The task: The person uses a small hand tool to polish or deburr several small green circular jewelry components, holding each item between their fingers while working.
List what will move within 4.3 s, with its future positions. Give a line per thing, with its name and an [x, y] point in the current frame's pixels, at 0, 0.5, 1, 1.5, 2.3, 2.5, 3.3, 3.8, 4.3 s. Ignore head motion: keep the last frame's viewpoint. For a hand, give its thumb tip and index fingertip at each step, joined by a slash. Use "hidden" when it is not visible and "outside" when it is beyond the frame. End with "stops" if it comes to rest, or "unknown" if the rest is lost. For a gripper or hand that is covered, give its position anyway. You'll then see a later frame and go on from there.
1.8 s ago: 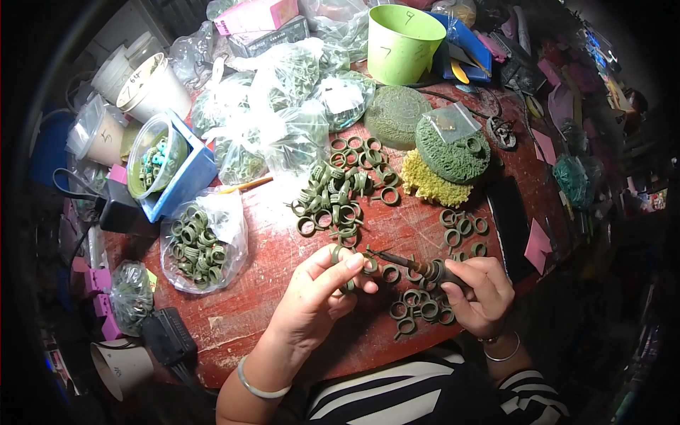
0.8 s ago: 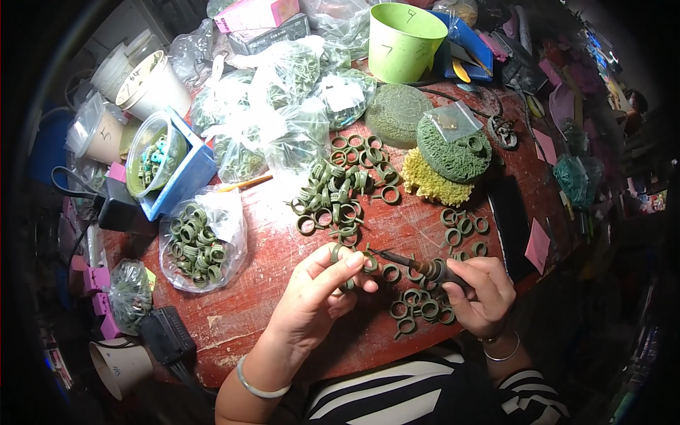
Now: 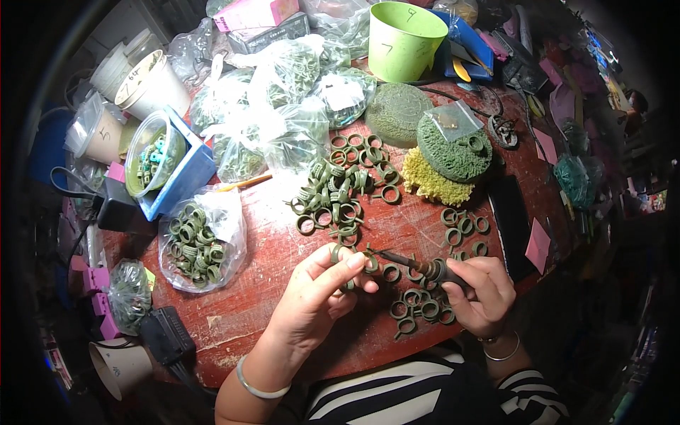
soldering iron with dark handle: [434, 271] [433, 271] [433, 271] [434, 271] [433, 271] [454, 265] [490, 221] [459, 256] [436, 271]

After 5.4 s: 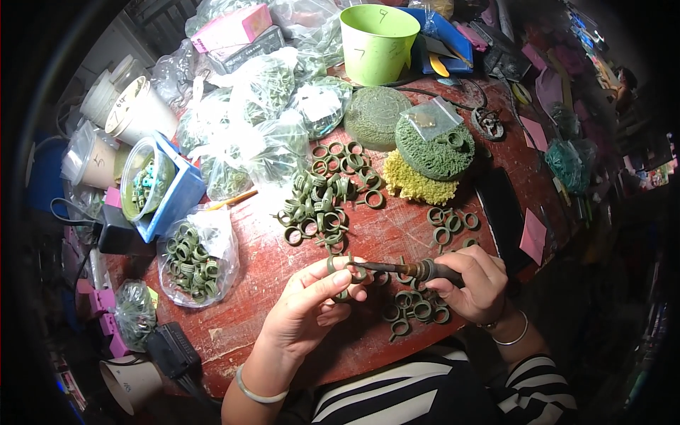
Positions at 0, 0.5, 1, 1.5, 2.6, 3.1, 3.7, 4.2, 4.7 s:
green wax ring: [342, 294] [342, 295] [342, 294] [342, 294] [341, 294] [341, 294] [340, 295] [341, 294] [326, 289]
left hand: [340, 274]/[357, 262] [341, 276]/[358, 263] [341, 276]/[357, 262] [342, 274]/[357, 263] [339, 274]/[356, 263] [339, 275]/[354, 262] [340, 276]/[355, 263] [341, 276]/[356, 263] [358, 285]/[357, 261]

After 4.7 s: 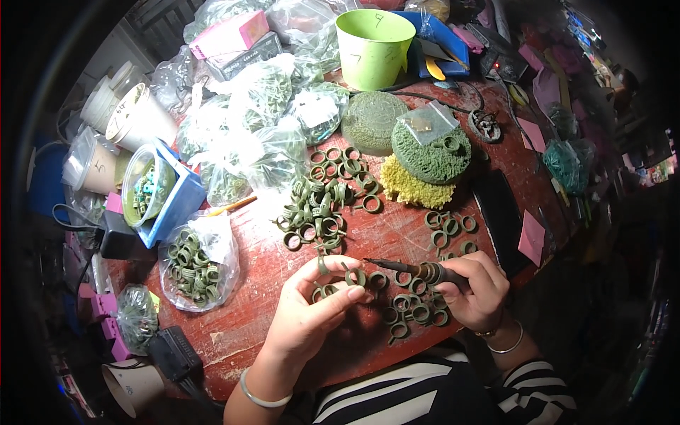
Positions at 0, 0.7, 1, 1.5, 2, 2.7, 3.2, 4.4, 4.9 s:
soldering iron with dark handle: [430, 273] [425, 276] [419, 280] [420, 283] [419, 284] [420, 285] hidden [430, 275] [466, 218]

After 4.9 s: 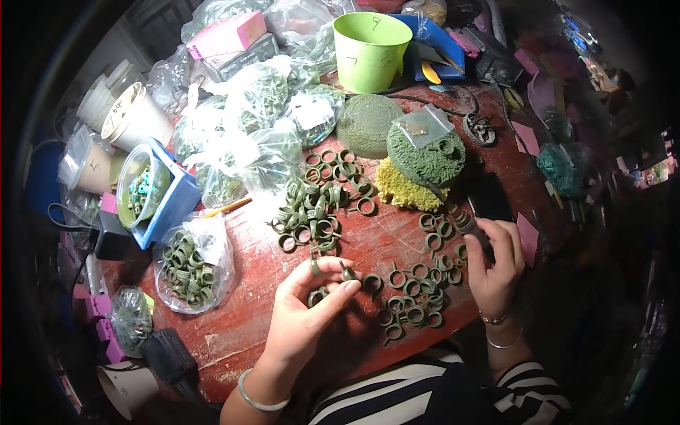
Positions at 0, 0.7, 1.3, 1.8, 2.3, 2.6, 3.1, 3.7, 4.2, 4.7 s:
soldering iron with dark handle: [461, 220] [464, 217] [422, 279] stops
right hand: [467, 236]/[478, 220] [470, 231]/[482, 218] [424, 293]/[440, 267] [423, 293]/[439, 267] unknown

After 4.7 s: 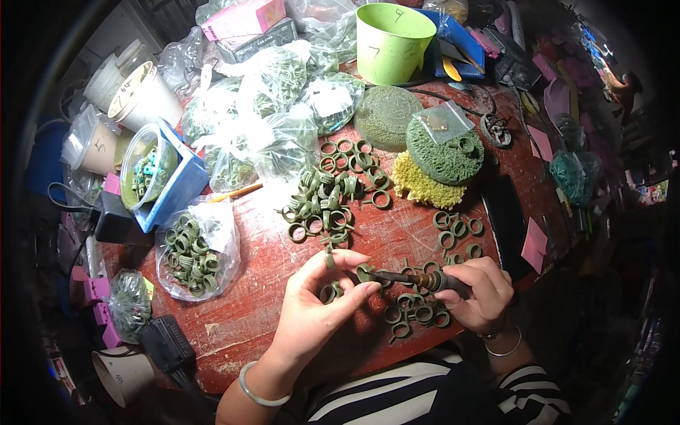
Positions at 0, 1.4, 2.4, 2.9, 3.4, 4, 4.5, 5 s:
soldering iron with dark handle: [433, 280] [483, 229] [434, 282] [434, 283] [434, 283] [435, 283] [439, 283] [443, 283]
right hand: [433, 295]/[450, 267] [488, 242]/[499, 229] [433, 293]/[448, 269] [434, 294]/[449, 269] unknown

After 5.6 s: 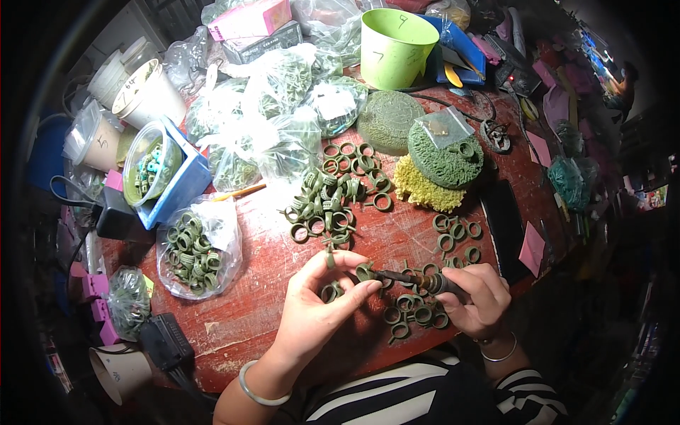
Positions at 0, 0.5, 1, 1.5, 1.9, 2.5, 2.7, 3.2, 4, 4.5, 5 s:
soldering iron with dark handle: [433, 283] [433, 282] [459, 259] [484, 218] [436, 280] [429, 285] stops
right hand: [435, 296]/[448, 270] [433, 295]/[446, 269] [456, 271]/[470, 249] [490, 238]/[499, 221] [437, 293]/[445, 267] [430, 297]/[439, 270] stops

